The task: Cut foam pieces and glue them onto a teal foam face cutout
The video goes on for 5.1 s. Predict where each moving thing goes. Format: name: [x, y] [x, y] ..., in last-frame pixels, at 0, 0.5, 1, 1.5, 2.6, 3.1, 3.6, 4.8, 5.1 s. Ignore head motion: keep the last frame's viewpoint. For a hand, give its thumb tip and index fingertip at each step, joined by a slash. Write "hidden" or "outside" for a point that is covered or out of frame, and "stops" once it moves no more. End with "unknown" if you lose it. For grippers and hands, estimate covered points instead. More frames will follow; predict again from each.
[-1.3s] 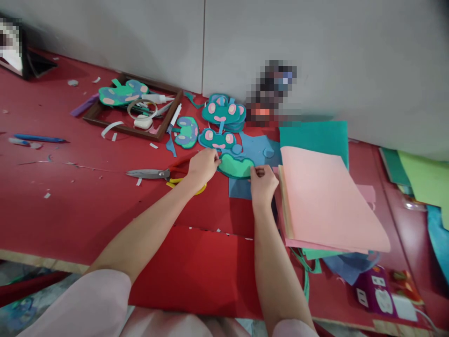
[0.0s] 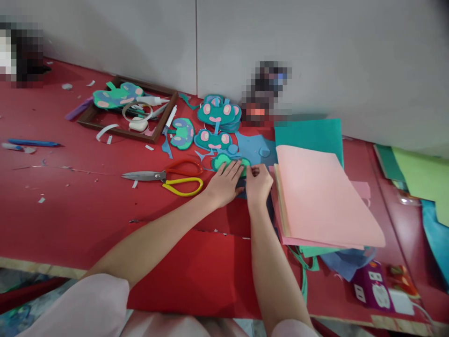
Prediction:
teal foam face cutout with light green layer: [231, 164] [231, 164] [231, 165] [230, 162] [230, 163] [231, 162] [240, 163] [237, 170] [236, 170]
left hand: [243, 187]/[243, 168] [243, 187]/[247, 171] [242, 184]/[246, 169] [235, 177]/[247, 166] [238, 176]/[242, 167] [238, 176]/[242, 169] [226, 151]/[227, 146] [232, 162]/[227, 162] [232, 159]/[228, 162]
right hand: [250, 167]/[249, 169] [264, 168]/[257, 165] [257, 167]/[256, 164] [259, 166]/[261, 164] [249, 166]/[251, 169] [249, 165]/[249, 168] [256, 162]/[255, 166] [248, 162]/[248, 164] [252, 160]/[249, 166]

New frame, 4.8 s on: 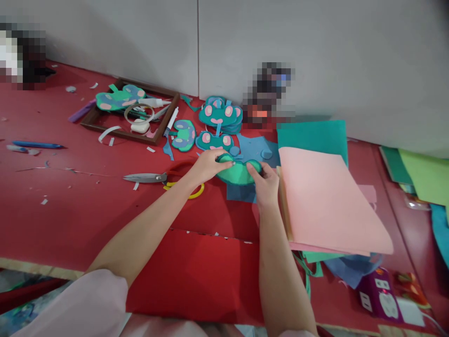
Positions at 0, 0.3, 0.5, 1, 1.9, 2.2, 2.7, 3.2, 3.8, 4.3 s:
teal foam face cutout with light green layer: [239, 172] [238, 172] [237, 173] [236, 172] [244, 161] [248, 159] [247, 160] [245, 166] stops
left hand: [234, 164]/[229, 164] [234, 161]/[230, 164] [233, 159]/[230, 164] [230, 158]/[228, 162] [233, 157]/[229, 157] [242, 166]/[237, 167] [242, 169]/[240, 169] [243, 166]/[240, 165] [252, 179]/[246, 183] [247, 167]/[243, 171]
right hand: [250, 164]/[250, 166] [254, 163]/[251, 168] [257, 162]/[252, 168] [257, 161]/[251, 166] [255, 162]/[254, 173] [252, 163]/[251, 173] [245, 166]/[246, 179] [250, 163]/[252, 177] [249, 164]/[252, 176] [252, 163]/[255, 177]

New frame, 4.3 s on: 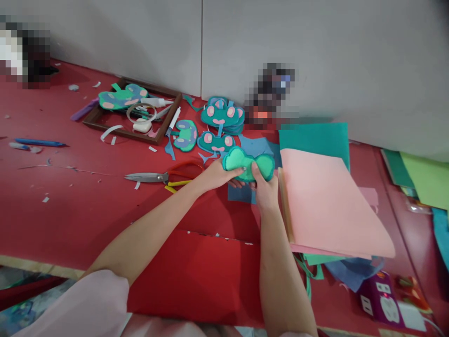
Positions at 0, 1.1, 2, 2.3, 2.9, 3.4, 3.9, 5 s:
teal foam face cutout with light green layer: [248, 166] [244, 170] [249, 158] [248, 158] [251, 165] [238, 172] [238, 173] [275, 153]
left hand: [248, 168]/[244, 172] [238, 166]/[241, 161] [244, 168]/[239, 165] [244, 172]/[240, 170] [248, 171]/[241, 177] [225, 165]/[220, 163] [230, 161]/[232, 157] [225, 171]/[221, 162]
right hand: [253, 164]/[257, 178] [255, 165]/[257, 172] [258, 162]/[259, 170] [249, 165]/[253, 169] [266, 162]/[261, 166] [261, 164]/[256, 162] [259, 164]/[256, 162] [272, 162]/[273, 167]

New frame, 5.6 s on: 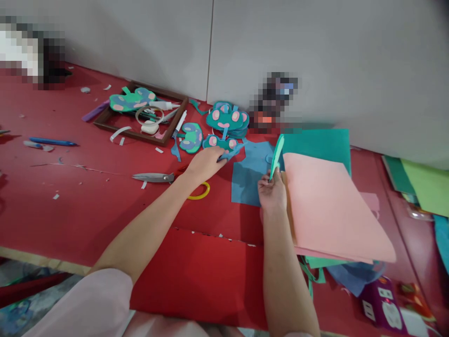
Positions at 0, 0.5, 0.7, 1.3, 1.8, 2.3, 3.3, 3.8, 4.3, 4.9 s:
teal foam face cutout with light green layer: [277, 156] [255, 161] [240, 177] [231, 175] stops
light blue foam scrap with holes: [232, 153] [223, 122] [224, 121] [246, 172] [251, 166] [245, 158] [213, 99] [218, 127] [181, 90] [178, 95]
scissors with red and yellow handles: [170, 178] [170, 178] [170, 178] [170, 178] [170, 178] [170, 178] [217, 191] [252, 180] [247, 189] [245, 188]
left hand: [225, 160]/[224, 161] [212, 134]/[215, 129] [213, 135]/[215, 127] [235, 166]/[245, 163] [249, 166]/[246, 171] [240, 165]/[241, 169] [219, 110]/[220, 118] [221, 135]/[221, 134] [190, 98]/[185, 104] [186, 99]/[181, 105]
right hand: [276, 168]/[277, 171] [269, 167]/[269, 166] [258, 169]/[261, 165] [260, 166]/[254, 175] [266, 165]/[255, 170] [263, 167]/[253, 168] [207, 188]/[214, 192] [243, 188]/[237, 185] [242, 190]/[234, 200] [237, 189]/[231, 197]

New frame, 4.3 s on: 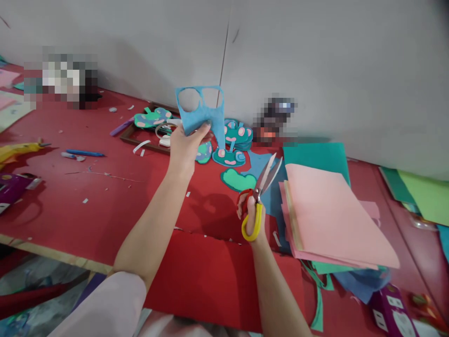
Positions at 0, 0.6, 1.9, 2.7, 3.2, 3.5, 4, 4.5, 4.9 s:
light blue foam scrap with holes: [203, 114] [201, 118] [221, 122] [246, 146] [242, 140] [242, 141] [240, 139] stops
scissors with red and yellow handles: [257, 194] [254, 193] [247, 196] stops
left hand: [211, 121]/[205, 124] [207, 121]/[201, 125] [226, 126]/[221, 132] [250, 154]/[243, 159] [246, 146]/[242, 152] [246, 146]/[241, 150] [244, 144]/[241, 146] [242, 143]/[238, 146] [241, 144]/[237, 145]
right hand: [251, 196]/[244, 205] [247, 195]/[241, 203] [237, 200]/[235, 204] [236, 200]/[235, 204] [239, 199]/[237, 204] [240, 198]/[237, 204] [239, 199]/[237, 206] [235, 200]/[238, 209] [234, 201]/[239, 209]

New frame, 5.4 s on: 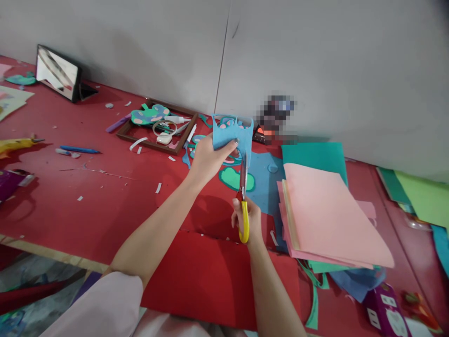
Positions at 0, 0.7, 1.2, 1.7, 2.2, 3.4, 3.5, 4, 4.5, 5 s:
light blue foam scrap with holes: [234, 135] [235, 134] [241, 143] [247, 151] [247, 151] [244, 148] [244, 148] [243, 147] [245, 150] [247, 154]
scissors with red and yellow handles: [243, 194] [242, 194] [246, 192] [252, 192] stops
left hand: [238, 141]/[234, 143] [239, 140]/[235, 145] [243, 149]/[241, 156] [249, 158]/[245, 163] [248, 158]/[245, 163] [246, 156]/[243, 162] [246, 156]/[242, 163] [245, 152]/[242, 161] [248, 157]/[244, 165] [250, 161]/[247, 169]
right hand: [231, 199]/[237, 210] [232, 201]/[236, 208] [236, 199]/[238, 209] [242, 197]/[238, 205] [243, 196]/[238, 205] [240, 198]/[241, 211] [240, 197]/[242, 211] [240, 197]/[243, 211] [243, 196]/[240, 210] [244, 195]/[241, 207]

